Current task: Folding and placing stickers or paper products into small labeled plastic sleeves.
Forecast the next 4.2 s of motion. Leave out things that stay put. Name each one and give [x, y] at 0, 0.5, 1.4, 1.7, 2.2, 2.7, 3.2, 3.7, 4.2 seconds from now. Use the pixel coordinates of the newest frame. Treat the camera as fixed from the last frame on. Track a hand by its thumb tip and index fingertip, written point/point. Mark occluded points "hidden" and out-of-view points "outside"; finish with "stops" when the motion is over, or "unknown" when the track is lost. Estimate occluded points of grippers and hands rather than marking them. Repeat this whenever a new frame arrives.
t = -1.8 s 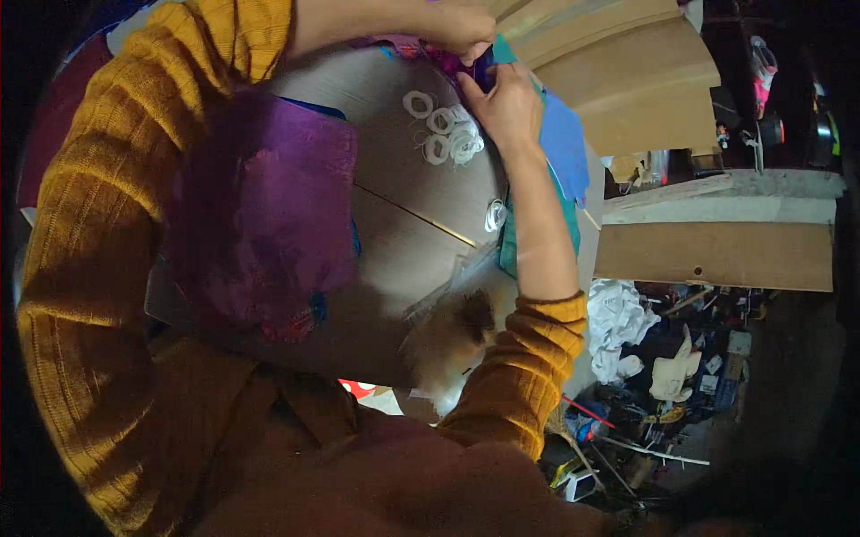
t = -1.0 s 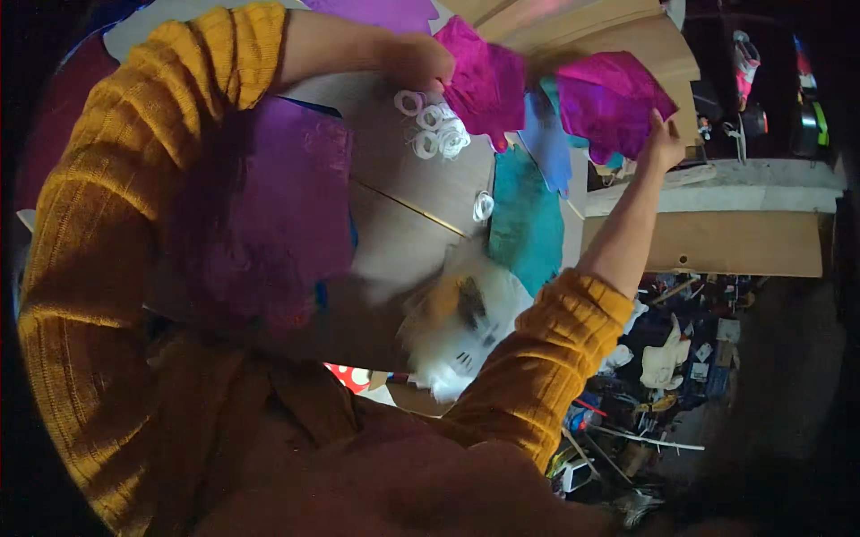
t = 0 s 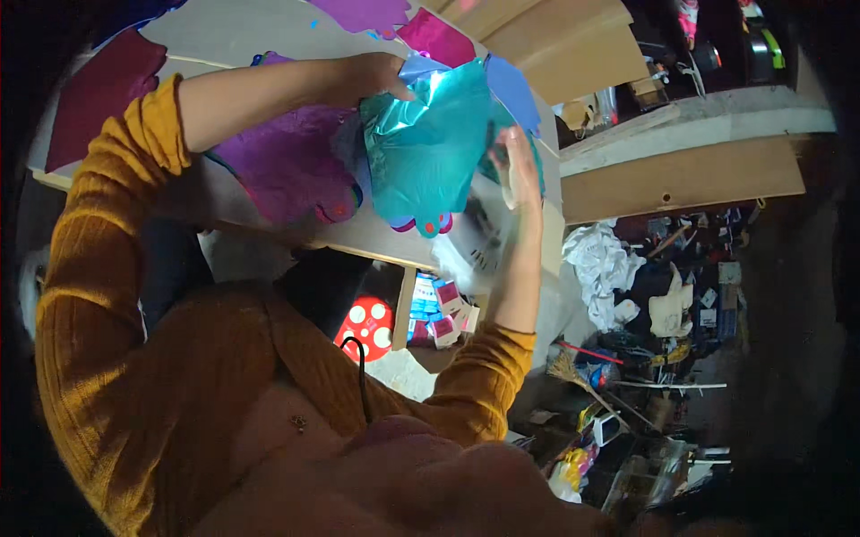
teal, blue and magenta foil balloon bunch: [427, 145] [413, 140] [419, 144] [420, 113] [316, 132] [294, 133] [294, 134] [287, 138] [256, 165]
left hand: [414, 99]/[419, 95] [402, 64]/[404, 77] [423, 70]/[423, 53] [423, 11]/[426, 15] [238, 207]/[244, 172] [264, 213]/[270, 172] [268, 218]/[273, 175] [248, 206]/[255, 167] [173, 245]/[191, 252]
right hand: [499, 134]/[506, 125] [470, 124]/[474, 114] [470, 117]/[475, 112] [505, 75]/[501, 67] [342, 87]/[345, 80] [345, 97]/[352, 93] [332, 98]/[337, 71] [337, 98]/[335, 87] [321, 135]/[327, 116]

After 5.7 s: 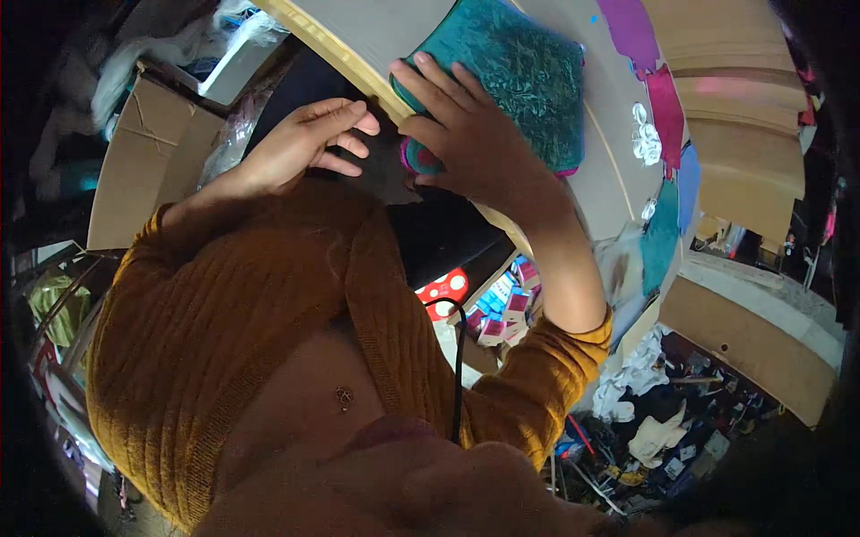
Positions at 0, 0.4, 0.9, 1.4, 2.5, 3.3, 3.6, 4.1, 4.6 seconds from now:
teal, blue and magenta foil balloon bunch: [511, 87] [511, 87] [504, 99] [480, 111] [471, 116] [468, 115] [468, 117] [464, 122] [489, 100]
left hand: [355, 103]/[372, 123] [379, 109]/[381, 73] [467, 54]/[484, 1] [551, 45]/[572, 33] [529, 54]/[555, 51] [527, 53]/[547, 51] [531, 54]/[550, 54] [530, 60]/[548, 60] [344, 44]/[358, 24]
right hand: [423, 177]/[408, 126] [520, 111]/[545, 57] [577, 74]/[586, 58] [573, 83]/[588, 65] [562, 79]/[576, 64] [561, 76]/[571, 60] [561, 68]/[573, 53] [559, 72]/[569, 52] [547, 203]/[552, 177]

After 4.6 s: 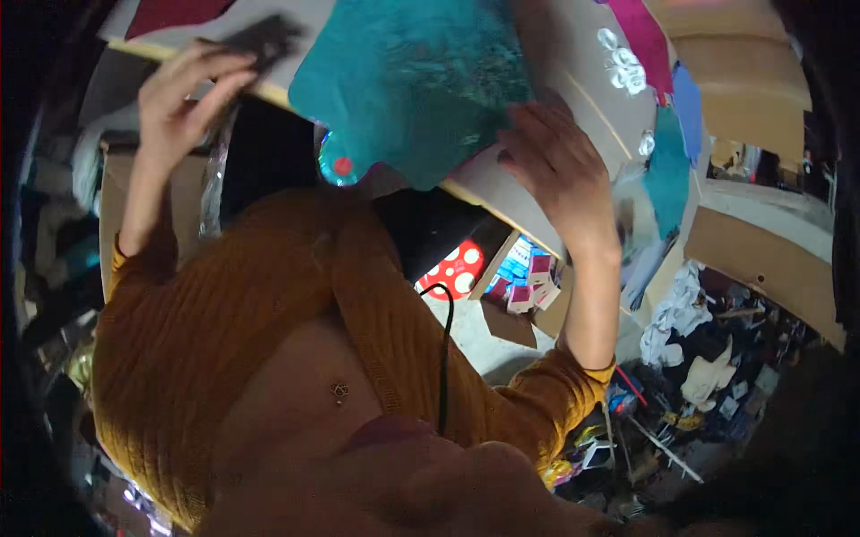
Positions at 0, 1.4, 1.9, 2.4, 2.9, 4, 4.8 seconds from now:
teal, blue and magenta foil balloon bunch: [410, 83] [410, 83] [435, 69] [436, 62] [447, 104] [411, 104] [413, 106]
stack of purple and crimson foil balloons: hidden hidden hidden hidden [390, 34] [389, 57] [380, 74]
left hand: [239, 81]/[242, 58] [308, 141]/[302, 98] [400, 136]/[407, 101] [407, 131]/[410, 99] [407, 117]/[422, 77] [314, 121]/[347, 94] [395, 51]/[443, 11]
right hand: [512, 166]/[508, 137] [500, 134]/[495, 94] outside outside [444, 19]/[428, 11] [442, 50]/[423, 32] [427, 69]/[418, 54]

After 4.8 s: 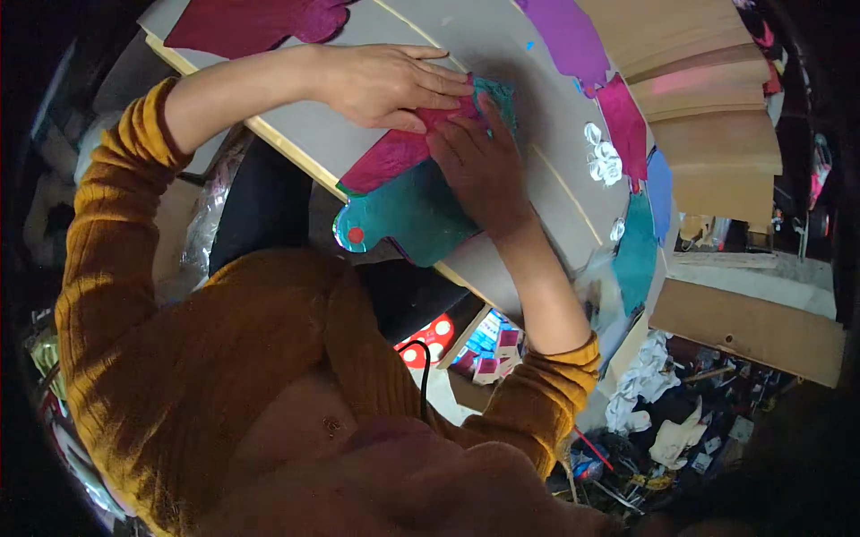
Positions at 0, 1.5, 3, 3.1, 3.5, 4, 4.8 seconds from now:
teal, blue and magenta foil balloon bunch: [419, 185] [415, 178] [445, 179] [445, 177] [446, 176] [425, 176] [434, 173]
stack of purple and crimson foil balloons: [396, 150] [401, 146] [422, 142] [422, 140] [423, 144] [428, 151] [446, 157]
left hand: [413, 132]/[460, 100] [342, 182]/[445, 116] [355, 171]/[449, 112] [354, 172]/[449, 113] [355, 188]/[452, 114] [367, 191]/[459, 114] [363, 195]/[460, 121]
right hand: [438, 153]/[433, 138] [443, 187]/[438, 146] [518, 173]/[519, 166] [515, 173]/[516, 168] [518, 168]/[525, 167] [453, 119]/[471, 108] [423, 190]/[472, 142]

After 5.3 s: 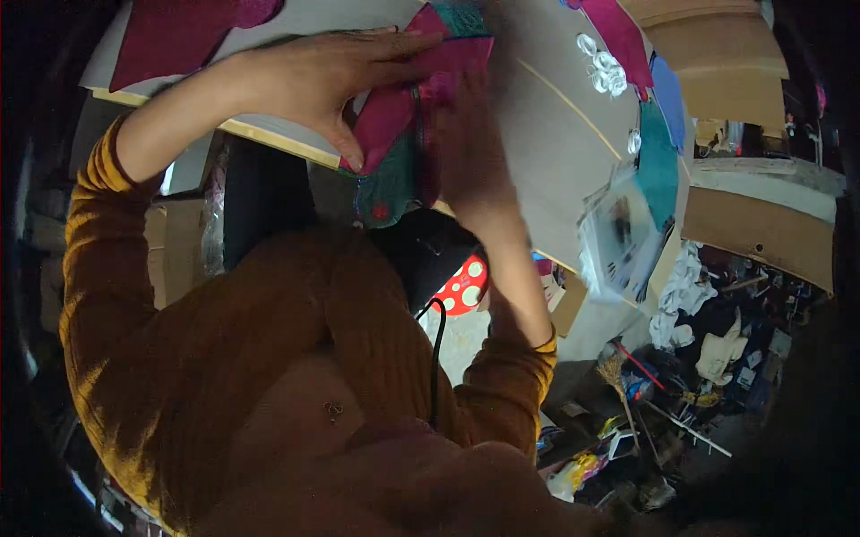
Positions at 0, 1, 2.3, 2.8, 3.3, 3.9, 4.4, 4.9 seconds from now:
teal, blue and magenta foil balloon bunch: [414, 118] [409, 118] [419, 112] [414, 112] [411, 109] [421, 99] [414, 105] [414, 108]
left hand: [347, 161]/[424, 63] [345, 170]/[424, 72] [341, 177]/[425, 84] unknown
right hand: [424, 140]/[456, 78] [405, 158]/[441, 96] [442, 146]/[469, 75] [424, 103]/[475, 40] [404, 105]/[458, 48] [376, 223]/[393, 135] [424, 127]/[459, 40] [425, 136]/[452, 49]

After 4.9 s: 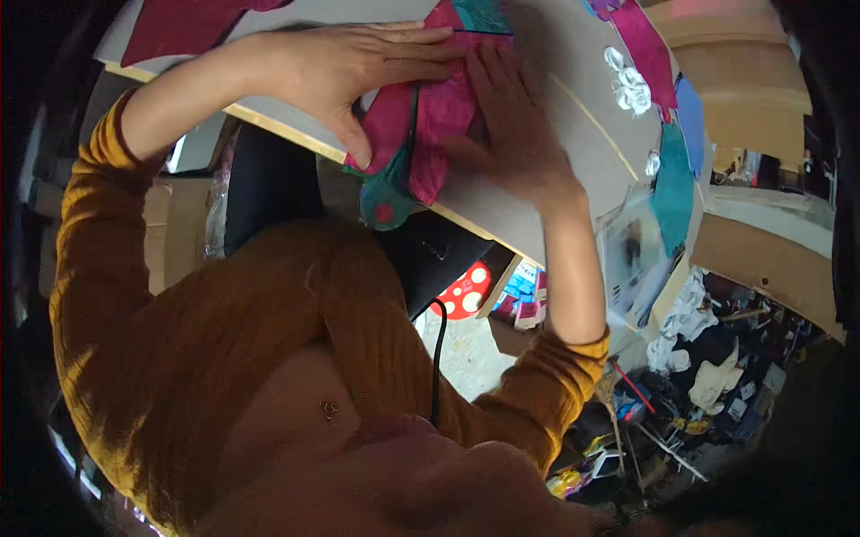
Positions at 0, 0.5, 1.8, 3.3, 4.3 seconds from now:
left hand: [351, 174]/[453, 61] [330, 193]/[380, 135] [387, 144]/[417, 114] [392, 146]/[417, 121] [384, 151]/[418, 123]
right hand: [440, 137]/[475, 50] [421, 154]/[469, 63] [405, 214]/[427, 147] [437, 41]/[456, 35] [469, 36]/[507, 43]

